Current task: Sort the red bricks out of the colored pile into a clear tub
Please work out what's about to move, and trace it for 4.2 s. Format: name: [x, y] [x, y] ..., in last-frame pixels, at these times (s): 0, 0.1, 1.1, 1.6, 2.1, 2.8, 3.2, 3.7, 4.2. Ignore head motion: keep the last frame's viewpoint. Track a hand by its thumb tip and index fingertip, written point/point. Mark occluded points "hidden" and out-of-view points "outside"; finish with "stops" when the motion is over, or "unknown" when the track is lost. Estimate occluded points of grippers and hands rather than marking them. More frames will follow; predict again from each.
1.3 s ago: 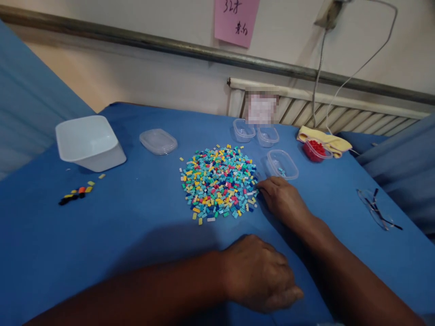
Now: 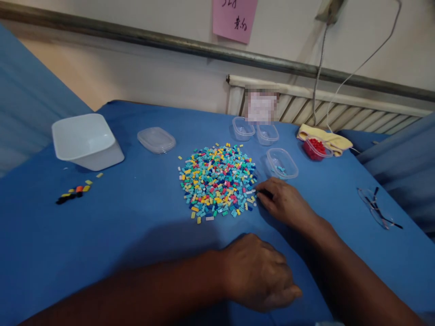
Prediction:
left hand: [302, 300]/[275, 288] [302, 300]/[275, 288] [302, 301]/[275, 288] [302, 303]/[275, 289] [304, 306]/[278, 291] [305, 306]/[279, 292] [307, 310]/[280, 295] outside/[283, 309] outside/[280, 307]
right hand: [260, 194]/[255, 192] [262, 196]/[258, 195] [263, 192]/[255, 187] [273, 190]/[267, 182] [253, 198]/[247, 197] [244, 217]/[240, 218] [246, 219]/[242, 220] [244, 226]/[240, 228] [249, 222]/[241, 224]

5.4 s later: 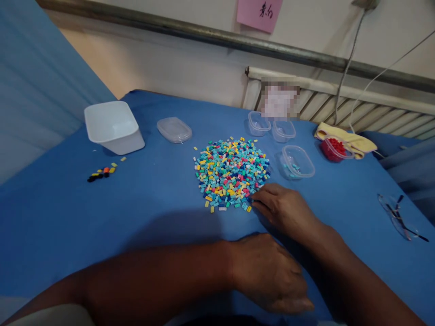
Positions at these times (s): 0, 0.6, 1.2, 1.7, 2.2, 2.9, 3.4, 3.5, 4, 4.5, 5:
light blue brick: hidden hidden hidden [249, 209] [250, 206] [251, 206] [251, 204] [254, 200] hidden hidden hidden
right hand: [254, 203]/[253, 202] [260, 200]/[252, 199] [247, 211]/[241, 210] [255, 211]/[248, 211] [254, 209]/[247, 207] [255, 208]/[250, 209] [259, 205]/[249, 205] [263, 201]/[253, 200] [306, 166]/[302, 160] [261, 216]/[254, 204] [264, 196]/[259, 192]

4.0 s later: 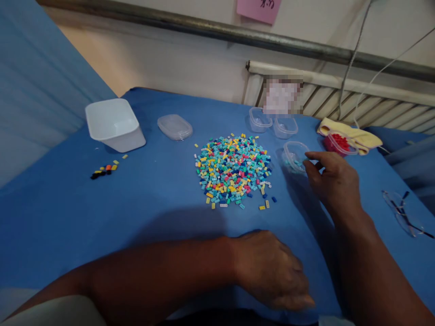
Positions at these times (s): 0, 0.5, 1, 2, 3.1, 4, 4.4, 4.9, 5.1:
right hand: [307, 162]/[304, 156] [262, 212]/[255, 201] [264, 193]/[259, 188] [254, 191]/[252, 189] [299, 161]/[298, 154] [266, 203]/[262, 192] [252, 188]/[245, 184] [256, 192]/[256, 189] [253, 191]/[251, 183]

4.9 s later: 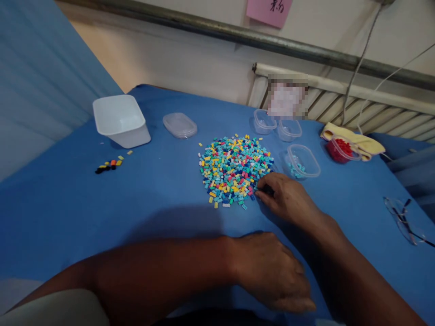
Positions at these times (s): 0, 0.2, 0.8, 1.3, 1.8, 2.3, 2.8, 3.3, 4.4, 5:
left hand: [319, 325]/[289, 296] [318, 324]/[289, 296] [318, 323]/[290, 297] [319, 323]/[289, 296] [318, 325]/[288, 296] outside/[289, 296] [314, 320]/[286, 295] [316, 323]/[289, 296] outside/[288, 296] outside/[291, 296]
right hand: [258, 192]/[259, 190] [256, 192]/[254, 183] [258, 192]/[255, 190] [257, 193]/[255, 193] [263, 189]/[257, 188] [261, 191]/[253, 189] [307, 162]/[301, 155] [275, 180]/[265, 175] [267, 184]/[254, 177] [267, 184]/[258, 182]

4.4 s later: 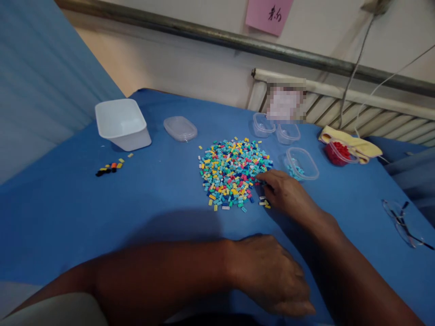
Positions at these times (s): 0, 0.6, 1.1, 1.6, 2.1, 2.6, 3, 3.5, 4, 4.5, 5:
right hand: [267, 187]/[254, 180] [267, 187]/[258, 185] [267, 189]/[256, 188] [266, 190]/[256, 194] [287, 172]/[280, 171] [284, 185]/[279, 178] [265, 189]/[262, 191] [257, 181]/[253, 182] [247, 193]/[246, 194] [259, 195]/[257, 195] [259, 196]/[255, 198]

